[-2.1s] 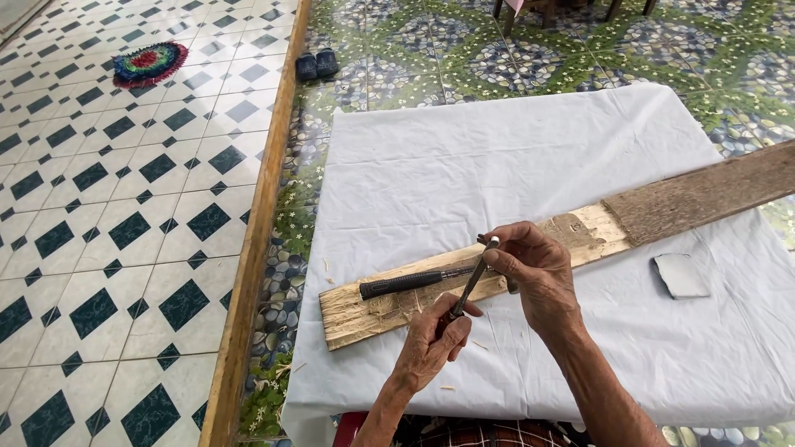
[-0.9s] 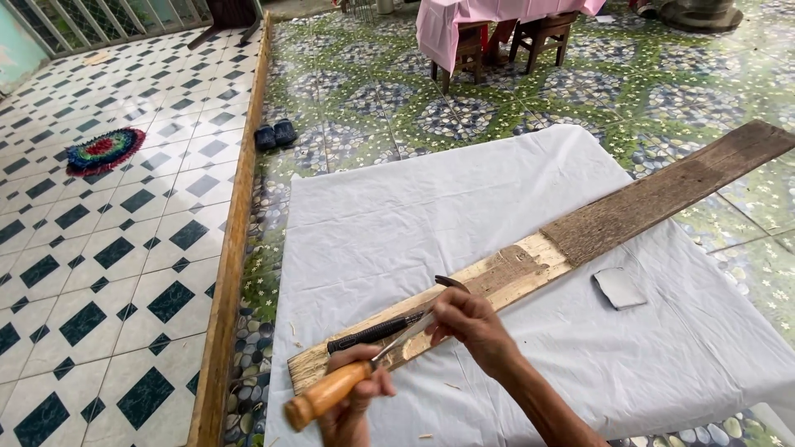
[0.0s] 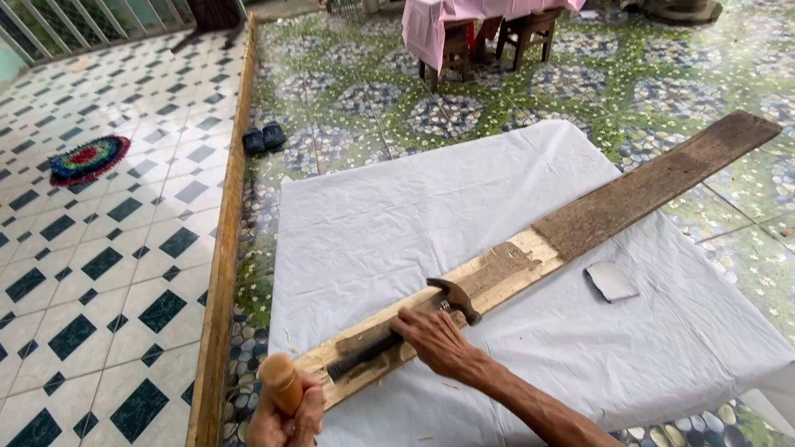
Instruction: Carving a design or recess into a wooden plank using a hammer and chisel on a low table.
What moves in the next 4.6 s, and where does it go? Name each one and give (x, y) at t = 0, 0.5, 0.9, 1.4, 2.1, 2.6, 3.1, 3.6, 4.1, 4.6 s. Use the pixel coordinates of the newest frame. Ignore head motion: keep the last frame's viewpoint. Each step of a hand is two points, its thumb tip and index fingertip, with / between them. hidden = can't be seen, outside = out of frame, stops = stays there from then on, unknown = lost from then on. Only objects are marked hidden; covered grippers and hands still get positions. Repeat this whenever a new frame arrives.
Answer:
wood-handled chisel: (292, 396) (267, 410) (267, 407) (241, 392) (269, 352) (273, 346) (283, 341) (294, 338) (288, 337) (287, 338)
black-handled claw hammer: (397, 337) (453, 375) (480, 376) (622, 346) (546, 360) (524, 379) stops
left hand: (323, 391)/(312, 385) (302, 395)/(296, 390) (303, 399)/(298, 392) (254, 392)/(259, 362) (261, 347)/(264, 333) (271, 341)/(274, 327) (283, 336)/(284, 325) (294, 333)/(294, 322) (290, 332)/(288, 326) (287, 331)/(285, 326)
right hand: (425, 330)/(399, 332) (467, 374)/(444, 374) (474, 368)/(476, 348) (630, 348)/(614, 318) (555, 370)/(546, 356) (520, 386)/(515, 372) stops

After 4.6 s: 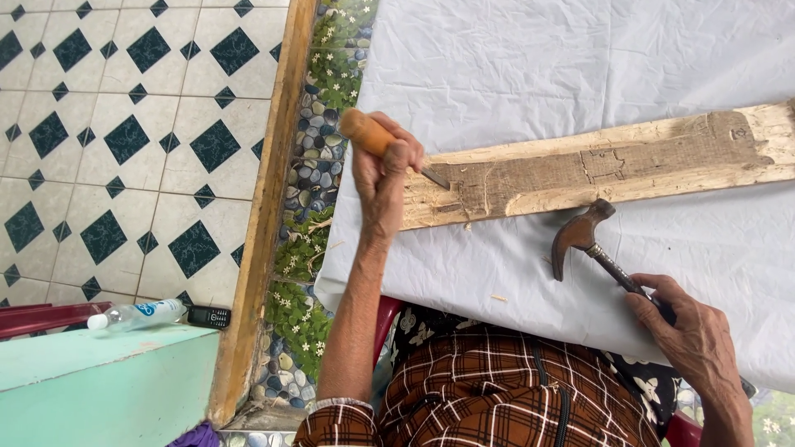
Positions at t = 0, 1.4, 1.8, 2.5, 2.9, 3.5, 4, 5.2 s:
wood-handled chisel: (395, 150) (357, 154) (378, 150) (396, 158) (403, 151) (405, 110) (335, 162) (326, 164)
left hand: (400, 142)/(395, 132) (359, 136)/(351, 139) (379, 136)/(374, 130) (417, 155)/(408, 152) (422, 152)/(415, 139) (419, 93)/(408, 69) (317, 140)/(296, 133) (261, 157)/(295, 144)

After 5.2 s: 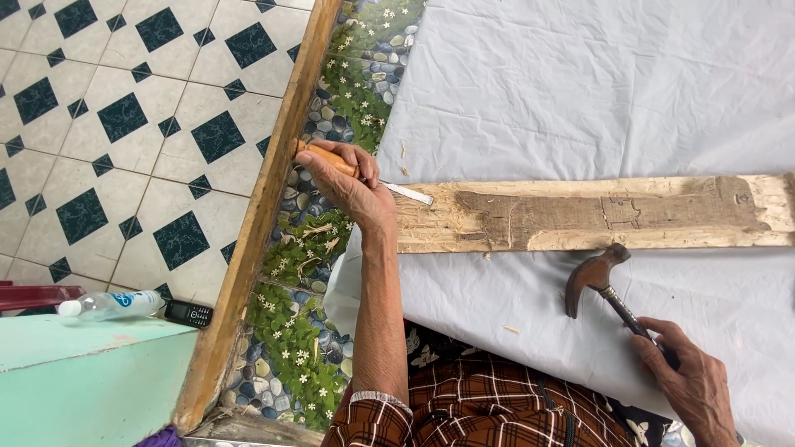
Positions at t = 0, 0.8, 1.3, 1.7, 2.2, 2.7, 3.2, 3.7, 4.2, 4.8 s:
wood-handled chisel: (364, 175) (336, 177) (354, 174) (359, 161) (545, 186) (546, 200) (537, 222) (536, 218) (531, 219) (394, 197)
black-handled claw hammer: (645, 338) (645, 338) (645, 347) (643, 352) (639, 348) (638, 347) (643, 348) (677, 350) (676, 339) (730, 358)
left hand: (303, 161)/(335, 151) (272, 169)/(308, 170) (292, 161)/(322, 158) (304, 146)/(335, 148) (603, 207)/(589, 178) (609, 234)/(584, 201) (601, 256)/(587, 226) (594, 245)/(592, 217) (579, 242)/(571, 226) (414, 205)/(402, 188)
right hand: (638, 340)/(638, 326) (642, 345)/(646, 328) (643, 354)/(649, 338) (644, 358)/(649, 343) (640, 356)/(646, 339) (641, 358)/(647, 342) (644, 360)/(649, 342) (675, 352)/(672, 338) (675, 339)/(673, 322) (733, 346)/(718, 329)

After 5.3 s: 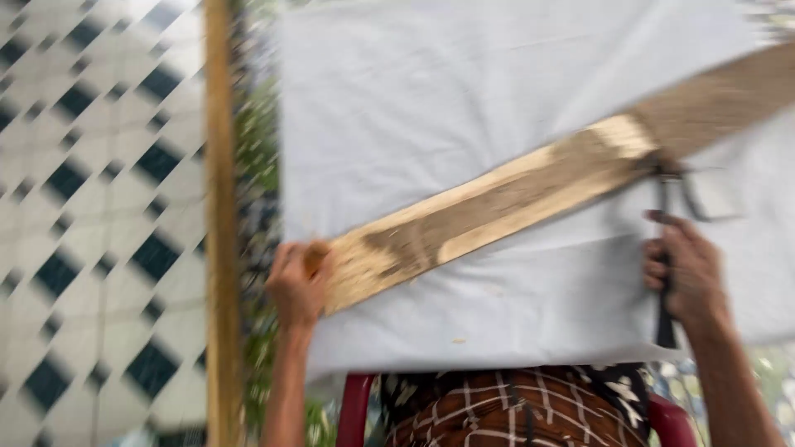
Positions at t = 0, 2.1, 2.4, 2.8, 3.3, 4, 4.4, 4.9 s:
wood-handled chisel: (314, 260) (427, 192) (421, 192) (424, 197) (426, 199) (419, 205) stops
black-handled claw hammer: (665, 248) hidden (629, 235) (527, 209) (545, 196) (523, 222) (526, 212) (520, 227)
left hand: (325, 251)/(314, 250) (446, 169)/(443, 171) (452, 172)/(439, 177) (456, 178)/(443, 176) (454, 178)/(447, 179) (452, 185)/(442, 184) stops
right hand: (661, 227)/(652, 218) (716, 280)/(707, 271) (609, 227)/(599, 195) (519, 203)/(506, 194) (531, 194)/(519, 181) (512, 213)/(496, 210) (517, 207)/(502, 200) (513, 219)/(496, 214)

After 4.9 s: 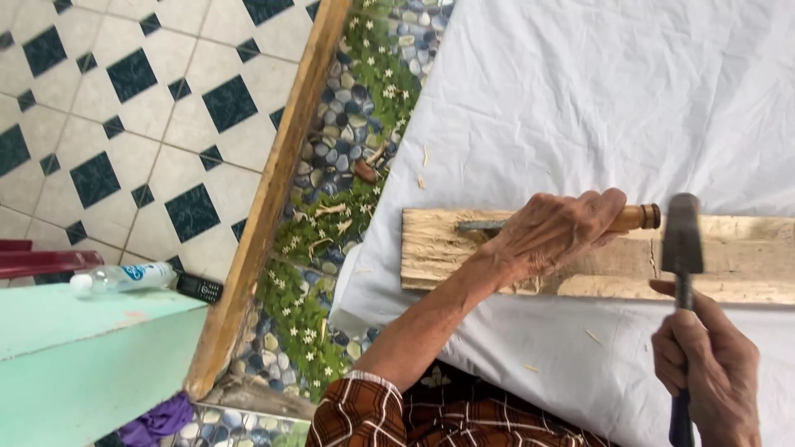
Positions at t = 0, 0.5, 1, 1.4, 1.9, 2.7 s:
wood-handled chisel: (559, 221) (559, 222) (550, 226) (546, 227) (581, 248) (593, 255)
black-handled claw hammer: (683, 320) (711, 320) (660, 331) (662, 335) (691, 351) (711, 354)
left hand: (622, 229)/(604, 216) (619, 229)/(604, 221) (618, 242)/(597, 226) (614, 241)/(591, 227) (649, 261)/(638, 245) (661, 266)/(645, 260)
right hand: (682, 309)/(656, 285) (695, 313)/(679, 289) (668, 319)/(642, 294) (663, 323)/(635, 297) (691, 336)/(669, 314) (713, 344)/(690, 321)

